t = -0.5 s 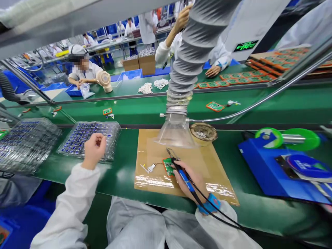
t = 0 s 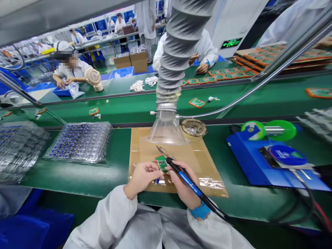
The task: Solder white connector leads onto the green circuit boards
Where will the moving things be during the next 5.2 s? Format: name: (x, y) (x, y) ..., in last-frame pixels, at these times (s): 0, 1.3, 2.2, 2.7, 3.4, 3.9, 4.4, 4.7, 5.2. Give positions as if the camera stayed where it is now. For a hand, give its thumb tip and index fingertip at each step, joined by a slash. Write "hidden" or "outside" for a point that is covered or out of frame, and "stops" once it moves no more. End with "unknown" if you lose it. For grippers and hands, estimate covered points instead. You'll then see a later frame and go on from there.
blue and black soldering iron: (184, 178) (196, 182) (192, 184) (190, 184) (199, 184) (214, 157) (219, 175) (216, 176) (214, 175)
green circuit board in orange case: (162, 163) (166, 160) (165, 159) (165, 159) (165, 160) (166, 160) (142, 126) (134, 94) (84, 106)
green circuit board in orange case: (197, 102) (197, 102) (197, 102) (197, 102) (197, 102) (197, 102) (197, 102) (197, 102) (192, 132)
left hand: (165, 172)/(160, 174) (155, 164)/(154, 169) (155, 164)/(154, 168) (155, 164)/(154, 168) (154, 164)/(154, 168) (154, 166)/(153, 170) (130, 127)/(130, 130) (132, 112)/(133, 108) (140, 114)/(141, 111)
right hand: (170, 170)/(172, 163) (183, 174)/(181, 172) (178, 176)/(178, 174) (177, 176)/(177, 175) (188, 176)/(187, 173) (203, 150)/(208, 142) (205, 168)/(209, 164) (203, 168)/(206, 164) unknown

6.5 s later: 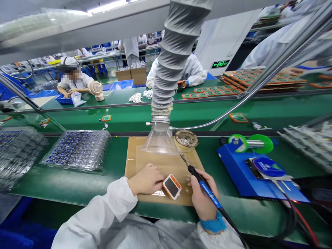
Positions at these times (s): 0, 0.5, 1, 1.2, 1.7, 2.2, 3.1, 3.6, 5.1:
blue and black soldering iron: (204, 185) (202, 184) (171, 185) (172, 184) (171, 182) (170, 182) (175, 185) (176, 184) (185, 191)
green circuit board in orange case: (172, 187) (156, 164) (156, 172) (156, 173) (156, 172) (157, 173) (157, 170) (159, 170) (160, 172)
left hand: (165, 183)/(160, 185) (149, 165)/(147, 168) (131, 168)/(132, 169) (91, 144)/(94, 143) (80, 139)/(81, 140) (79, 137)/(79, 138) (160, 185)/(156, 187) (159, 183)/(160, 186) (151, 173)/(149, 177)
right hand: (191, 175)/(194, 170) (188, 175)/(190, 171) (162, 181)/(163, 169) (163, 179)/(164, 170) (163, 179)/(163, 170) (163, 179)/(163, 169) (162, 181)/(165, 173) (163, 179)/(166, 173) (173, 184)/(172, 182)

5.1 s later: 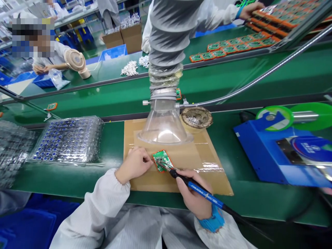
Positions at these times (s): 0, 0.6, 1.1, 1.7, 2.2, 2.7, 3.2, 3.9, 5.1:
blue and black soldering iron: (193, 185) (194, 187) (202, 186) (222, 155) (223, 177) (222, 176) (221, 176) (172, 172) (176, 182)
green circuit board in orange case: (162, 160) (163, 160) (163, 160) (163, 166) (117, 101) (54, 111) stops
green circuit board in orange case: (178, 93) (178, 93) (178, 93) (178, 93) (178, 93) (136, 96) (132, 144) (155, 173) (156, 169)
left hand: (151, 162)/(150, 167) (152, 162)/(150, 167) (152, 162)/(150, 168) (146, 162)/(143, 165) (120, 109)/(118, 107) (144, 108)/(143, 106) (130, 142)/(127, 145) (82, 136)/(85, 136) (162, 180)/(159, 183)
right hand: (178, 176)/(177, 174) (178, 177)/(178, 176) (186, 176)/(184, 174) (210, 148)/(217, 139) (209, 169)/(212, 162) (209, 169)/(210, 162) (210, 171)/(211, 164) (165, 172)/(163, 159) (160, 179)/(165, 167)

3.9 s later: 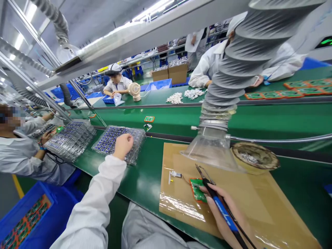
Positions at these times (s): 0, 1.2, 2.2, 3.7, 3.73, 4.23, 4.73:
blue and black soldering iron: (217, 201) (223, 211) (226, 213) (248, 230) stops
green circuit board in orange case: (199, 190) (202, 184) (206, 184) stops
left hand: (132, 139)/(133, 140) (204, 202)/(199, 206) (196, 191)/(196, 196) (191, 185)/(188, 188) stops
right hand: (208, 196)/(207, 185) (203, 201)/(210, 191) (208, 199)/(212, 193) (227, 213)/(226, 209) stops

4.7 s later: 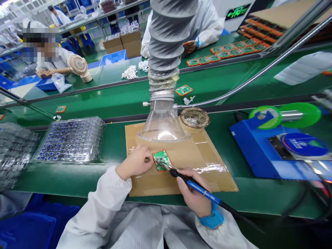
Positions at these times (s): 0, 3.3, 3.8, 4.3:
blue and black soldering iron: (192, 183) (211, 164) hidden hidden
green circuit board in orange case: (162, 160) (55, 108) stops
green circuit board in orange case: (184, 90) (184, 90) (130, 100) (133, 151)
left hand: (152, 161)/(151, 165) (101, 109)/(99, 109) (135, 105)/(132, 105) (131, 148)/(127, 151)
right hand: (178, 176)/(177, 174) (199, 159)/(201, 155) unknown

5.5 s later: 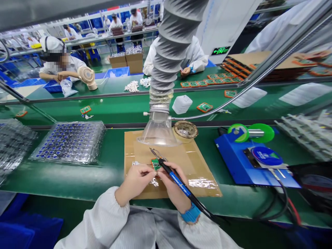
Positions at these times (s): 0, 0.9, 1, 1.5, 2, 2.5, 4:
blue and black soldering iron: (175, 178) (174, 176) (173, 176) (192, 186) (186, 187) (185, 188) (206, 159)
left hand: (156, 172)/(156, 179) (155, 174)/(155, 178) (154, 172)/(154, 177) (149, 166)/(149, 170) (149, 166)/(149, 171) (149, 166)/(149, 171) (148, 170)/(147, 172)
right hand: (160, 171)/(164, 165) (158, 170)/(161, 165) (159, 169)/(163, 164) (180, 179)/(179, 178) (175, 180)/(174, 179) (174, 180)/(174, 179) (193, 151)/(197, 145)

